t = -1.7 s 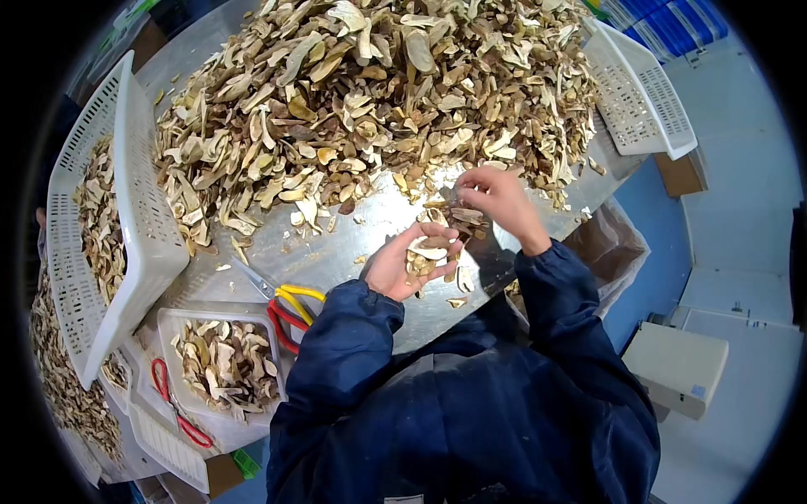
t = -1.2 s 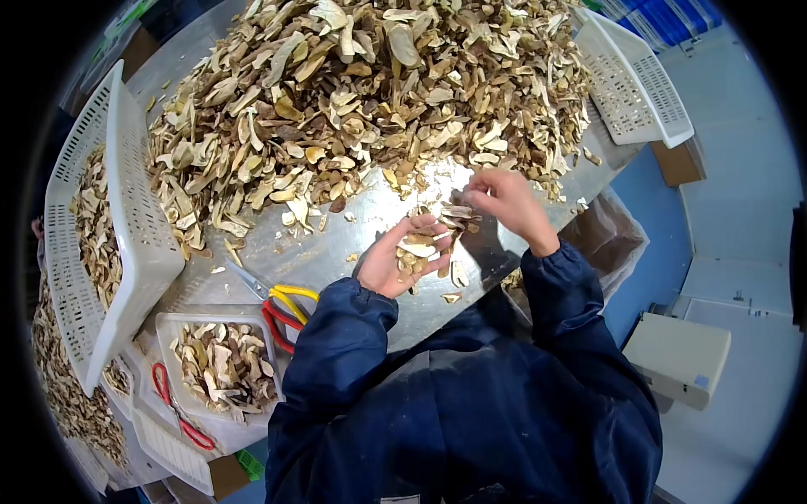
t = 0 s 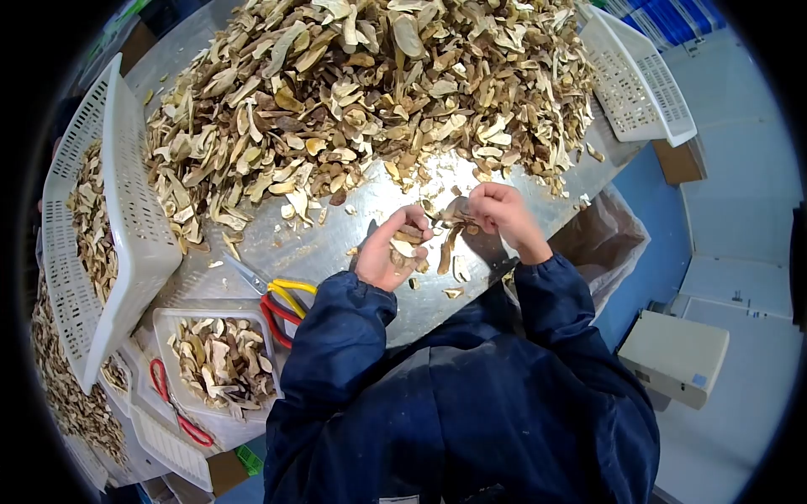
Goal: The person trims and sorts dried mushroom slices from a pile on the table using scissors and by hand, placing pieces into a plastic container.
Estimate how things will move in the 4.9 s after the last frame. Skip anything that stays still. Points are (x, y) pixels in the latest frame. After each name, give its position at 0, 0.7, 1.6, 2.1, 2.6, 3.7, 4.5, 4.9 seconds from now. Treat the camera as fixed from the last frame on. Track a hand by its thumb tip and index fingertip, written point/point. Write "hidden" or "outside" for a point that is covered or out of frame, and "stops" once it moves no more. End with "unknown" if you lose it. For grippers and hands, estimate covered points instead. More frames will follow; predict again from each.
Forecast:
handful of dried mushroom slices: (405, 247) (384, 235) (410, 250) (416, 252) (416, 258) (424, 240) (420, 238) (412, 241)
long white mushroom slice: hidden hidden hidden hidden hidden hidden (499, 136) (515, 151)
left hand: (401, 211)/(418, 211) (372, 203)/(382, 197) (405, 214)/(421, 210) (415, 218)/(439, 211) (430, 228)/(441, 224) (414, 211)/(437, 200) (400, 210)/(425, 198) (394, 211)/(420, 200)
right hand: (472, 201)/(472, 207) (443, 224)/(445, 218) (497, 182)/(500, 179) (481, 207)/(479, 220) (454, 237)/(452, 254) (466, 205)/(464, 202) (501, 153)/(504, 128) (519, 151)/(512, 154)

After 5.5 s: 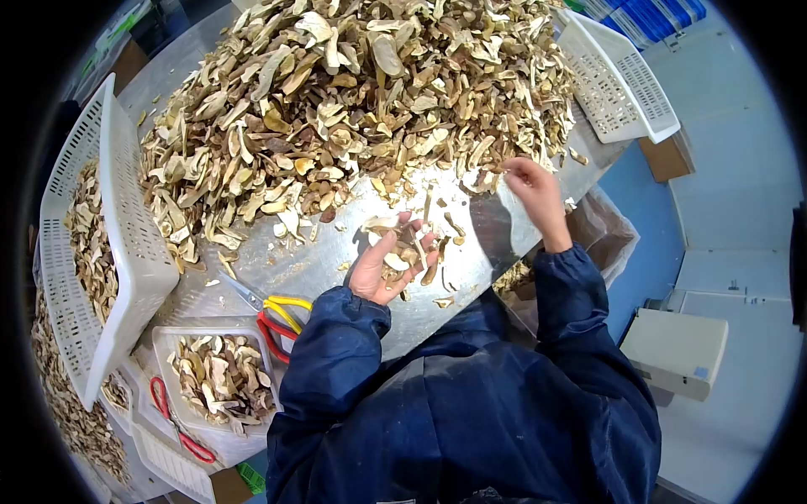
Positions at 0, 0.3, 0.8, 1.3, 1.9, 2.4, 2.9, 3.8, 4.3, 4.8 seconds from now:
red and yellow scissors: (262, 306) (262, 306) (262, 306) (262, 306) (262, 306) (262, 306) (262, 306) (369, 312) (396, 316) (393, 329)
handful of dried mushroom slices: (402, 258) (401, 262) (413, 274) (302, 358) hidden hidden hidden hidden hidden hidden
small pale mushroom slice: hidden hidden hidden hidden hidden hidden hidden (272, 331) (308, 317) (324, 319)
left hand: (387, 230)/(404, 214) (389, 233)/(401, 220) (412, 256)/(430, 239) (283, 353)/(288, 325) (184, 406)/(161, 393) (292, 351)/(285, 333) (206, 372)/(197, 367) (272, 338)/(285, 327) (310, 326)/(325, 320) (328, 324)/(342, 326)
right hand: (506, 177)/(503, 168) (500, 177)/(496, 167) (506, 167)/(492, 172) (362, 244)/(353, 239) (212, 378)/(216, 371) (457, 229)/(446, 226) (376, 278)/(368, 274) (366, 357)/(352, 308) (401, 364)/(386, 305) (396, 359)/(392, 319)

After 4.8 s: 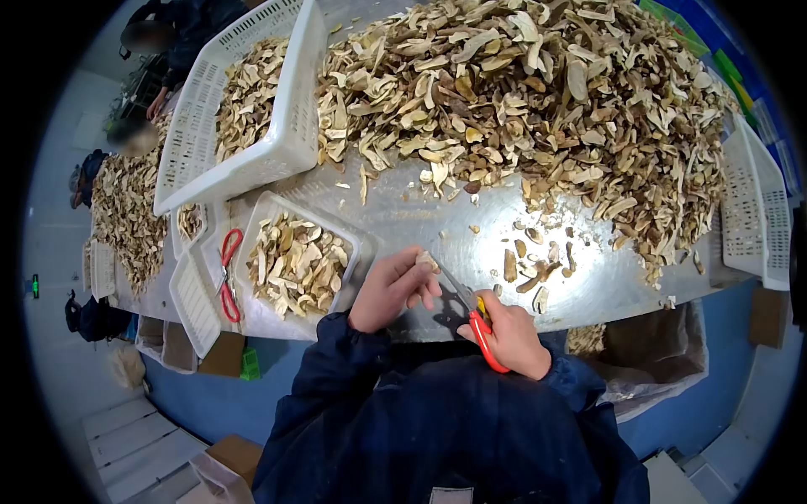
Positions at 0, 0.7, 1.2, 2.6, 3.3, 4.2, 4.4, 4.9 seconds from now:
red and yellow scissors: (472, 309) (520, 298) stops
left hand: (427, 265)/(436, 275) (441, 185)/(430, 172) (446, 223)/(464, 218) (475, 193)/(471, 189) (472, 163)/(465, 155) (489, 223)/(490, 205) (489, 224)/(486, 214) (495, 200)/(489, 193)
right hand: (459, 332)/(477, 298) (510, 321)/(497, 299) (503, 327)/(497, 301) (507, 321)/(500, 299) stops

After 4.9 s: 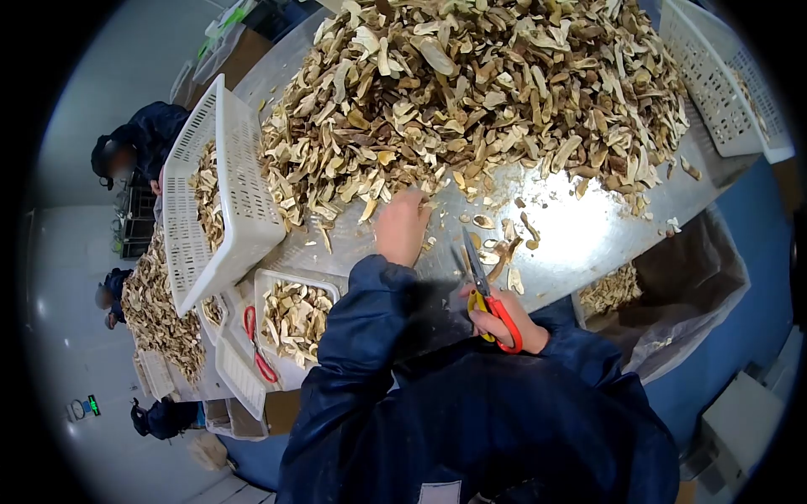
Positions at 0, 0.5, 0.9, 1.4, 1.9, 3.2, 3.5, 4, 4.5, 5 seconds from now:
small bunch of mushroom pieces: hidden hidden hidden hidden hidden (398, 229) (405, 225) (402, 214) (395, 211) hidden
left hand: (427, 206)/(420, 202) (295, 294)/(292, 292) (325, 270)/(321, 256) (432, 198)/(429, 189) (464, 204)/(461, 194) (385, 211)/(398, 202) (416, 204)/(412, 203) (413, 192)/(417, 194) (402, 178)/(409, 177) (439, 193)/(441, 180)

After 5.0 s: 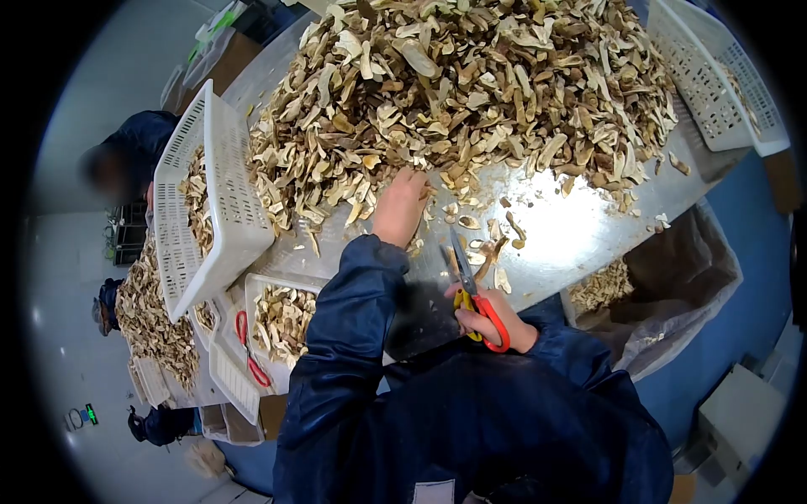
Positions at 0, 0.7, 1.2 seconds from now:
left hand: (424, 194)/(425, 181) (420, 186)/(418, 174) (379, 223)/(380, 215)

